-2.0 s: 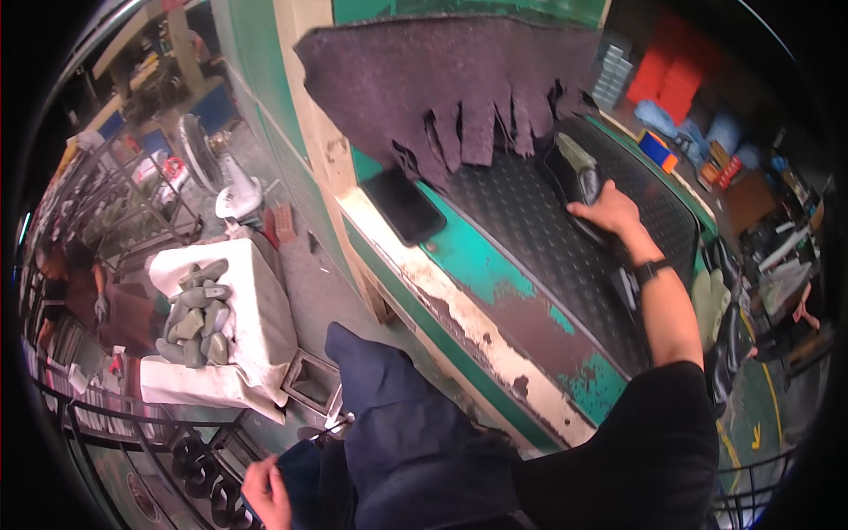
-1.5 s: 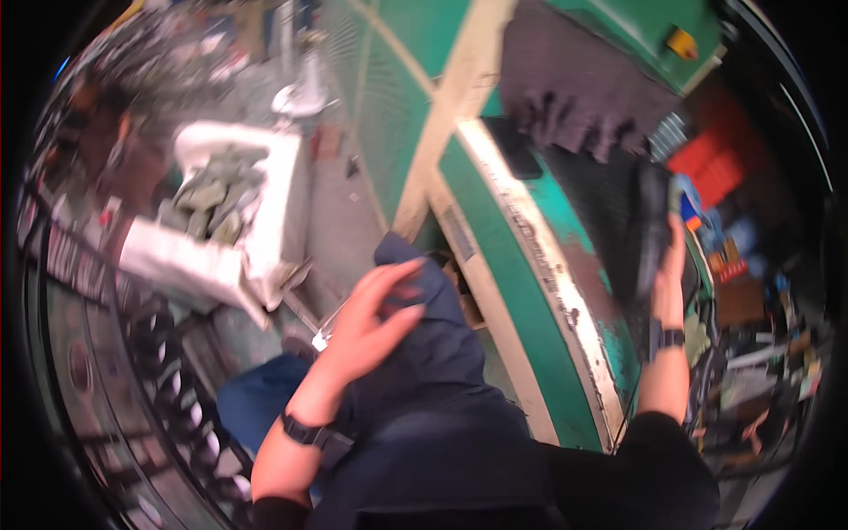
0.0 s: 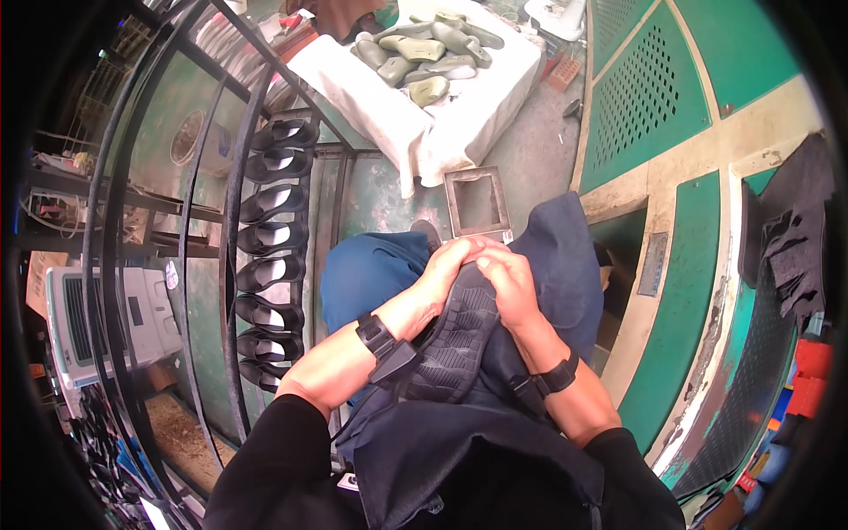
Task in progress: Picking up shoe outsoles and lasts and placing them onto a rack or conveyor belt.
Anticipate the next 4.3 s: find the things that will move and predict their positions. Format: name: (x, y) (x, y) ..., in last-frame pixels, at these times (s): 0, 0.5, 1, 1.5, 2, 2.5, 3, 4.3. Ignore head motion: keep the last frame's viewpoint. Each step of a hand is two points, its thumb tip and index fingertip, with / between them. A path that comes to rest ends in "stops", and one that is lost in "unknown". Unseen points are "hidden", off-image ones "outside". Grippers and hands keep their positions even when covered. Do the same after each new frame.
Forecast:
black leather shoe: (453, 335) (470, 315) (465, 325) (323, 282) (325, 283) (357, 329) (321, 404) hidden
olive green shoe last: hidden hidden hidden (444, 234) (388, 37) hidden hidden hidden
left hand: (473, 244)/(495, 249) (436, 308)/(473, 315) (415, 373)/(440, 303) (316, 327)/(316, 272) (325, 334)/(321, 272) (362, 370)/(305, 315) (308, 384)/(303, 385) (329, 261)/(328, 253)
right hand: (482, 260)/(466, 258) (526, 204)/(486, 200) (498, 229)/(481, 235) (474, 233)/(447, 251) (480, 151)/(457, 153) (439, 242)/(373, 273) (376, 326)/(367, 319) (784, 263)/(771, 248)

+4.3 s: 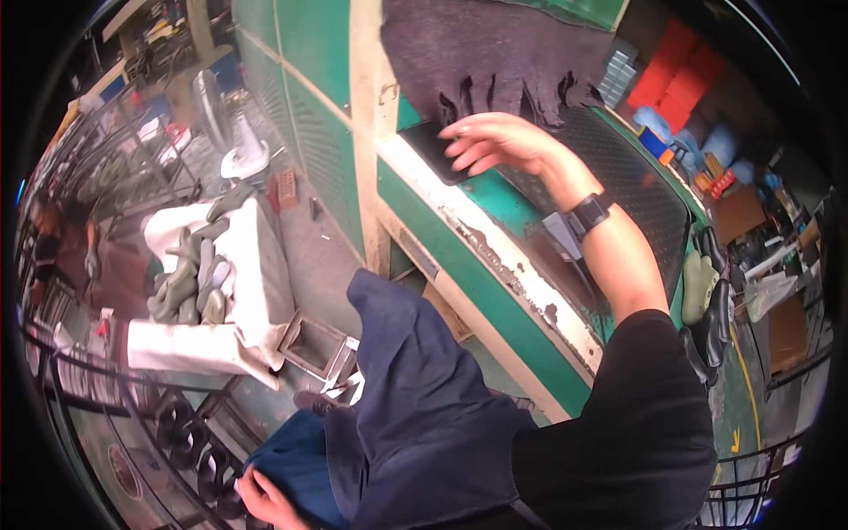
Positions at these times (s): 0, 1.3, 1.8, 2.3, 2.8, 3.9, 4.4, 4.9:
black leather shoe: hidden (571, 177) (399, 379) (368, 409) (372, 397) (355, 436) (340, 413) (344, 420)
olive green shoe last: hidden (560, 136) (325, 361) hidden hidden hidden hidden hidden
left hand: (253, 472)/(250, 468) (294, 415)/(292, 402) (374, 417)/(346, 357) (331, 421)/(330, 406) (320, 370)/(331, 362) (306, 390)/(319, 378) (313, 424)/(334, 407) (331, 446)/(344, 426)
right hand: (463, 128)/(451, 136) (563, 155)/(568, 161) (436, 238)/(389, 251) (329, 338)/(330, 350) (333, 330)/(332, 349) (317, 392)/(311, 399) (293, 325)/(288, 354) (302, 334)/(293, 354)

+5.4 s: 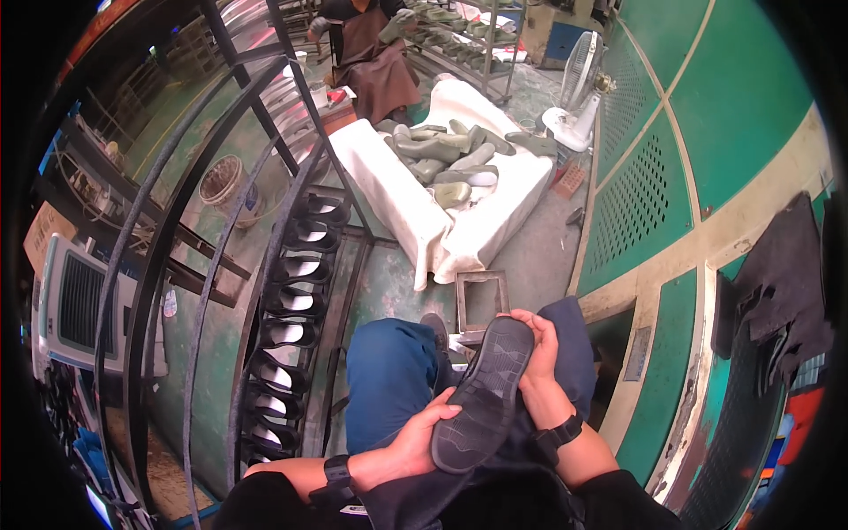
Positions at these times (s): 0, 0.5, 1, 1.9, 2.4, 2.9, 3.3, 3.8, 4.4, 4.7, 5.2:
black leather shoe: (482, 395) (486, 385) (483, 393) (467, 380) (355, 336) (359, 338) (358, 341) (439, 339) (373, 327) (300, 391) (274, 510)
olive green shoe last: hidden hidden hidden (532, 342) (467, 344) (476, 322) (456, 150) stops
left hand: (453, 407)/(461, 391) (461, 376)/(490, 385) (458, 386)/(488, 389) (409, 408)/(473, 379) (345, 366)/(359, 336) (351, 383)/(357, 333) (350, 385)/(355, 334) (410, 411)/(375, 324) (418, 434)/(402, 422) (290, 386)/(298, 382) (295, 493)/(291, 492)
right hand: (536, 318)/(513, 314) (532, 319)/(511, 305) (543, 316)/(512, 305) (532, 330)/(508, 333) (479, 361)/(453, 374) (460, 310)/(441, 329) (435, 214)/(422, 218) (497, 359)/(482, 352) (435, 358)/(417, 305) (414, 365)/(399, 363) (457, 354)/(446, 354)

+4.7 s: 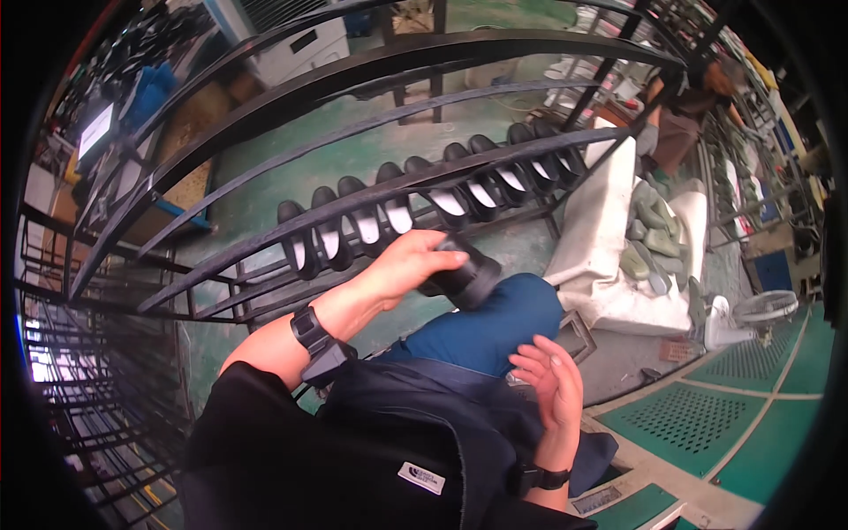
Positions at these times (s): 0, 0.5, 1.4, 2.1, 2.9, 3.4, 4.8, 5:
black leather shoe: (461, 272) (253, 285) (252, 255) hidden hidden hidden hidden hidden
left hand: (462, 260)/(465, 263) (286, 294)/(283, 289) (257, 288)/(258, 292) (374, 276)/(382, 278) (557, 317)/(565, 317) (563, 329)/(570, 327) (542, 378)/(541, 396) (589, 361)/(586, 356)
right hand: (554, 357)/(537, 338) (559, 374)/(547, 362) (544, 372)/(536, 365) (622, 391)/(620, 373) outside outside (589, 405)/(582, 392) (583, 387)/(574, 372)

